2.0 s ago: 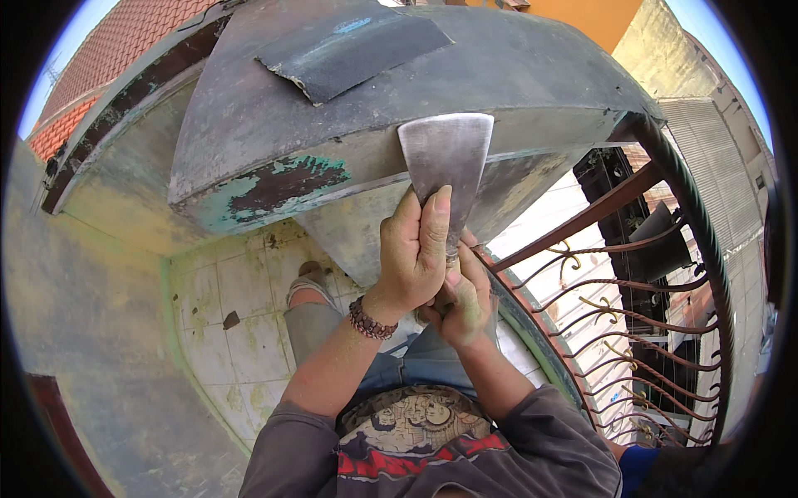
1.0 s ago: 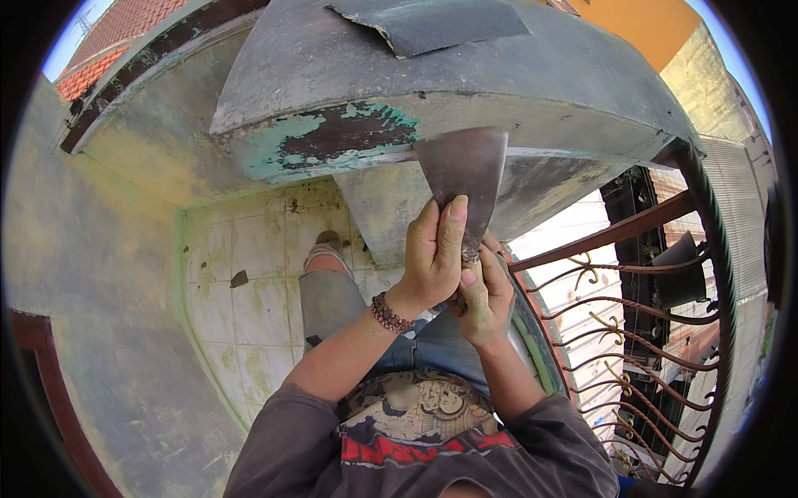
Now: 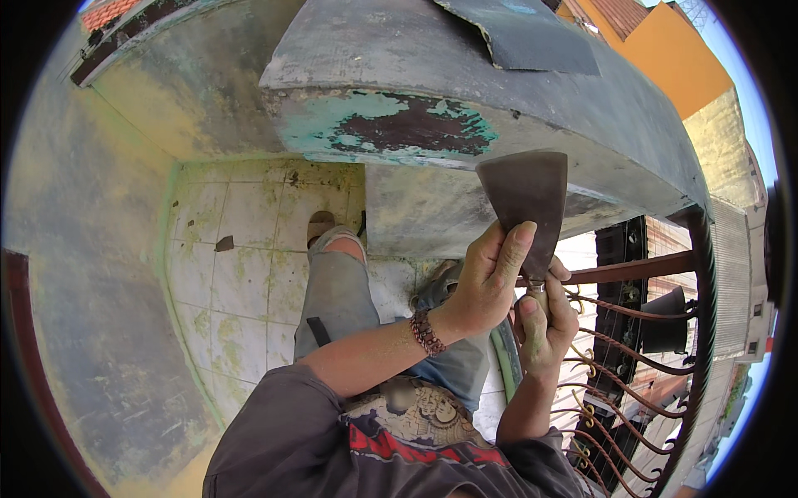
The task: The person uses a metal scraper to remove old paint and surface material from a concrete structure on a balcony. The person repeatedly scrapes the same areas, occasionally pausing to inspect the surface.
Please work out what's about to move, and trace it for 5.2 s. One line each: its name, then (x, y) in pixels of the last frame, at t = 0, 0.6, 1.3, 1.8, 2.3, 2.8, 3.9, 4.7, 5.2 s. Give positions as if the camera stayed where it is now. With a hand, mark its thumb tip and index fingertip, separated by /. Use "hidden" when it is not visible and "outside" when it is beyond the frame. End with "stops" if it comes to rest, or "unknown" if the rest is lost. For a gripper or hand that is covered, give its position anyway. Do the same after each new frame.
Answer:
metal paint scraper: (530, 214) (536, 214) (516, 206) (483, 195) (517, 213) (505, 205) (498, 200) (489, 216) (500, 222)
left hand: (518, 227)/(537, 232) (522, 222)/(540, 230) (517, 212)/(538, 223) (482, 214)/(512, 226) (502, 222)/(526, 232) (493, 217)/(527, 235) (485, 211)/(505, 210) (479, 224)/(503, 227) (482, 221)/(502, 235)
right hand: (519, 298)/(523, 266) (526, 297)/(536, 259) (521, 296)/(536, 254) (505, 290)/(519, 245) (513, 300)/(535, 254) (523, 288)/(536, 248) (536, 283)/(533, 246) (543, 299)/(543, 263) (544, 302)/(547, 260)

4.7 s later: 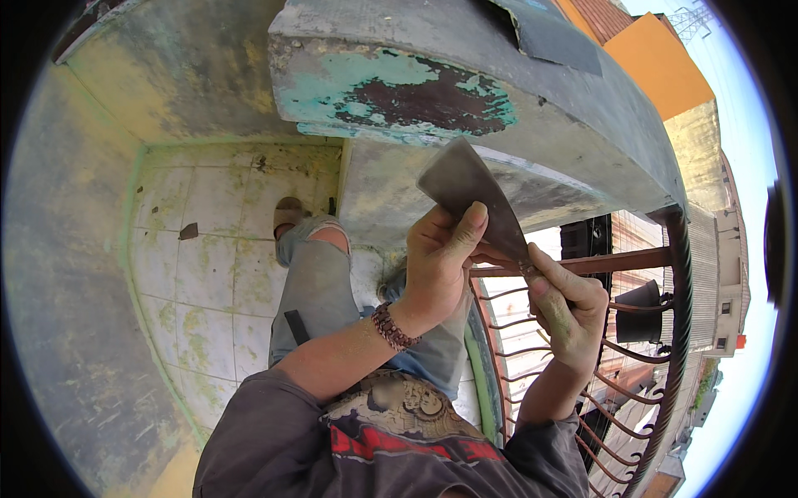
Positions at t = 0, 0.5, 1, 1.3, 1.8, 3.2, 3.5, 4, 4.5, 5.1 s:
metal paint scraper: (481, 204) (494, 210) (481, 204) (515, 185) (495, 175) (496, 180) (488, 176) (476, 172) (508, 195) (489, 206)
left hand: (472, 212)/(495, 215) (477, 208)/(496, 224) (476, 215)/(499, 220) (508, 200)/(523, 192) (503, 195)/(512, 187) (484, 190)/(502, 196) (479, 188)/(499, 190) (465, 185)/(483, 189) (495, 209)/(487, 219) (487, 219)/(496, 221)
right hand: (534, 288)/(533, 252) (537, 291)/(539, 249) (525, 298)/(534, 258) (533, 275)/(544, 233) (519, 264)/(535, 228) (506, 250)/(525, 222) (508, 239)/(524, 213) (490, 241)/(508, 213) (498, 270)/(511, 232) (475, 279)/(468, 240)

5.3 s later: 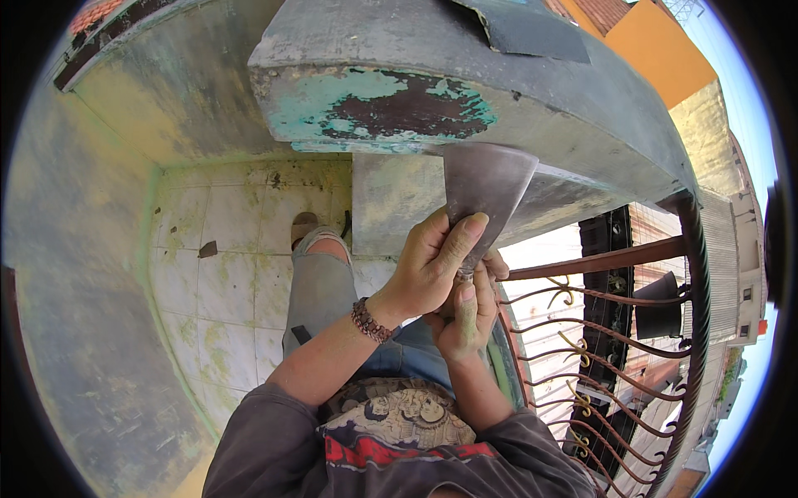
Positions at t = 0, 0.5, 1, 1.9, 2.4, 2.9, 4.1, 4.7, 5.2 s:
metal paint scraper: (481, 207) (477, 204) (488, 205) (477, 204) (467, 207) (467, 208) (443, 206) (468, 216) (483, 208)
left hand: (476, 220)/(489, 228) (476, 218)/(497, 222) (480, 209)/(518, 233) (471, 209)/(506, 235) (471, 210)/(496, 234) (477, 215)/(495, 230) (448, 214)/(466, 236) (475, 221)/(499, 238) (483, 211)/(515, 218)
right hand: (465, 282)/(456, 244) (468, 286)/(449, 251) (492, 288)/(478, 268) (480, 289)/(483, 256) (469, 286)/(469, 257) (468, 288)/(456, 253) (447, 293)/(441, 256) (498, 303)/(503, 264) (531, 297)/(536, 252)

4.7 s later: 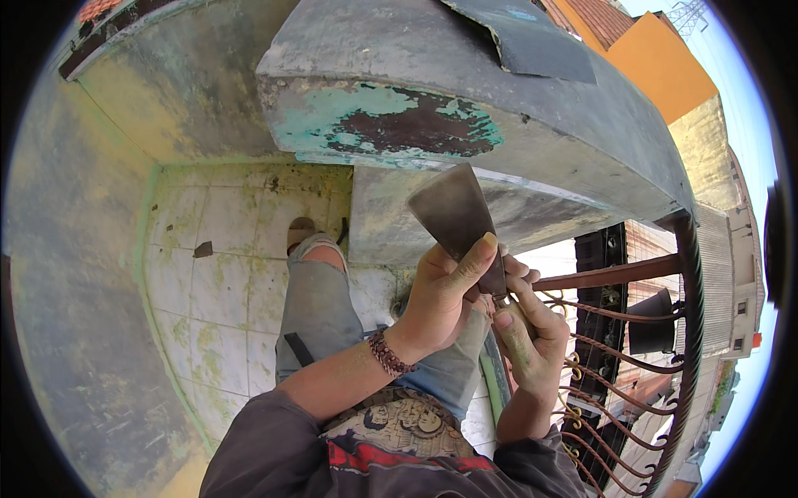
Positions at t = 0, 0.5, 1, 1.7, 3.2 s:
metal paint scraper: (468, 230) (483, 223) (488, 225) (456, 221) (469, 225)
left hand: (475, 237)/(498, 254) (483, 227)/(514, 235) (486, 225)/(518, 243) (464, 227)/(491, 234) (479, 223)/(496, 235)
right hand: (494, 317)/(500, 278) (527, 312)/(534, 269) (524, 310)/(534, 269) (508, 304)/(515, 264) (520, 302)/(517, 265)

